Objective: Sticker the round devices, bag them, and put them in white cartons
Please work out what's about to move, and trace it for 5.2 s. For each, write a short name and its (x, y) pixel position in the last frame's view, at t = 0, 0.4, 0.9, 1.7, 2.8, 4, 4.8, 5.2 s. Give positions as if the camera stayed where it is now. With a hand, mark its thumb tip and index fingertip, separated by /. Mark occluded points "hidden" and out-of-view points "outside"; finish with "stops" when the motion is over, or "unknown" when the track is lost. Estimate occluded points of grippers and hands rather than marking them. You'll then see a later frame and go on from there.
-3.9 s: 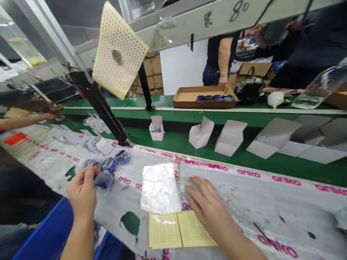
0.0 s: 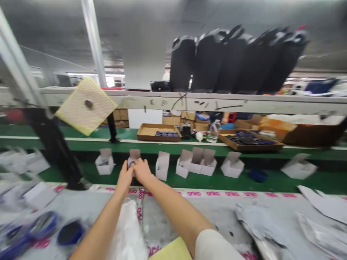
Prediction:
blue round device in clear bag: (132, 163) (103, 164) stops
blue round device in clear bag: (70, 233) (70, 233) (74, 224) (151, 164) (150, 163) (140, 166) stops
blue round device in clear bag: (43, 225) (43, 225) (43, 225) (43, 225) hidden (168, 151) (161, 167) (158, 172)
small white carton: (134, 160) (103, 166) stops
small white carton: (162, 167) (162, 167) (162, 167) (156, 167) (143, 167) stops
left hand: (131, 164)/(128, 157) (54, 216)/(54, 205) (70, 215)/(65, 203) (153, 164)/(151, 165) unknown
right hand: (130, 172)/(131, 167) (110, 188)/(109, 176) (69, 239)/(75, 216) (152, 168)/(153, 163) (149, 167)/(150, 163) (168, 160)/(170, 148) (165, 170)/(161, 166) (158, 174)/(159, 168)

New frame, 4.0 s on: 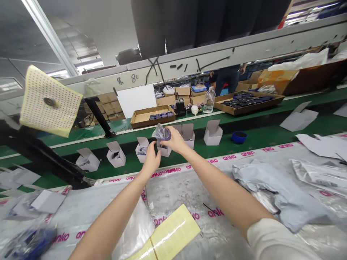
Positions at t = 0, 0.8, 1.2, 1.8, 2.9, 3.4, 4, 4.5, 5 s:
blue round device in clear bag: (161, 134) (159, 149) (158, 155) (137, 151) stops
blue round device in clear bag: hidden hidden outside (55, 248) hidden hidden (148, 183) (158, 133) (153, 139)
left hand: (158, 150)/(156, 143) (160, 150)/(159, 148) (124, 193)/(127, 188) (69, 243)/(53, 236) (146, 180)/(155, 176) unknown
right hand: (162, 142)/(162, 130) (162, 152)/(158, 149) (157, 157)/(157, 152) (122, 199)/(115, 190) unknown

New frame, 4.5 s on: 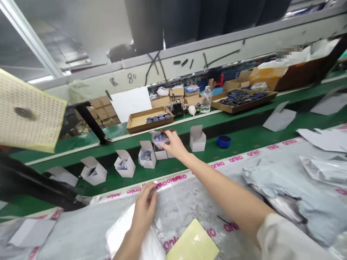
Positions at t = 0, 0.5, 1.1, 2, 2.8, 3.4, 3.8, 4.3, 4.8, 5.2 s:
blue round device in clear bag: (160, 139) (155, 146) (152, 155) (146, 165) (132, 165) stops
blue round device in clear bag: outside outside outside outside outside outside outside outside (150, 147) (149, 151)
left hand: (155, 192)/(157, 187) (164, 169)/(162, 155) (143, 226)/(142, 207) outside outside outside outside outside/(112, 256) outside/(68, 252) (85, 259)/(82, 254)
right hand: (162, 145)/(160, 133) (153, 148)/(153, 142) (152, 161)/(153, 155) (152, 165)/(148, 160) outside outside outside outside/(109, 248) (147, 156)/(146, 141) (148, 155)/(148, 149)

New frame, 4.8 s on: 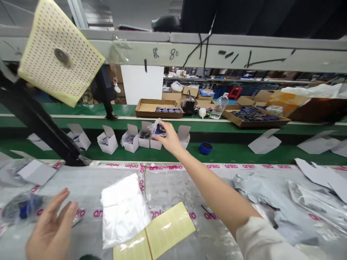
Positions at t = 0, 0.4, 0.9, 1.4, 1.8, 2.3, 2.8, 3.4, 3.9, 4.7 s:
blue round device in clear bag: (158, 130) (153, 135) (147, 144) (144, 142) (143, 137) stops
blue round device in clear bag: (23, 207) (23, 207) (23, 207) (13, 218) (90, 188) (145, 169) (201, 114) (174, 127) (163, 138) (162, 140)
small white carton: (184, 137) (184, 137) (184, 137) (184, 137) (184, 137) (184, 137) (170, 139) (165, 143) (165, 139) (161, 137)
left hand: (79, 201)/(70, 193) (82, 202)/(78, 200) (49, 215)/(51, 210) (35, 209)/(29, 198) (102, 191)/(88, 171) (146, 180)/(145, 160) (172, 145)/(165, 130) (169, 145)/(164, 137) (167, 148)/(162, 135) (150, 202)/(150, 194)
right hand: (153, 138)/(156, 124) (152, 138)/(154, 133) (149, 148)/(149, 144) (148, 149)/(145, 143) (102, 206)/(102, 173) (144, 175)/(142, 161) (191, 120)/(206, 109) (172, 135)/(174, 122) (166, 145)/(163, 137) (161, 147)/(157, 139)

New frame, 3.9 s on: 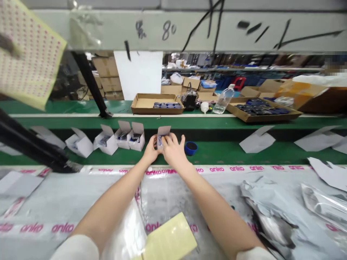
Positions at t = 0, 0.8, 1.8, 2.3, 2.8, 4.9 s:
blue round device in clear bag: (160, 142) (155, 137) (150, 135) stops
small white carton: (163, 140) (156, 134) (150, 136) stops
banded stack of yellow sticker sheets: (165, 241) (165, 241) outside outside outside outside
left hand: (165, 151)/(160, 135) (144, 223)/(145, 211) (184, 239)/(188, 225) (185, 239)/(188, 227) (186, 239)/(190, 222) (185, 231)/(187, 231)
right hand: (164, 148)/(160, 138) (158, 150)/(154, 141) (194, 236)/(191, 236) (195, 235)/(191, 238) (194, 237)/(193, 239) unknown

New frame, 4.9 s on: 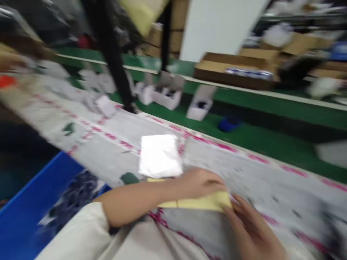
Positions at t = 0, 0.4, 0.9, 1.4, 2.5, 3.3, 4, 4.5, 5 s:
banded stack of yellow sticker sheets: (185, 198) (192, 195) (193, 197) (193, 198) (192, 199) (193, 201) (190, 193) (191, 194) (200, 197)
left hand: (229, 191)/(227, 192) (229, 183)/(233, 180) (233, 191)/(232, 198) (231, 191)/(230, 197) (232, 194)/(229, 200) (232, 195)/(235, 193) (226, 203)/(236, 195) (223, 200)/(238, 188) (217, 143)/(212, 125)

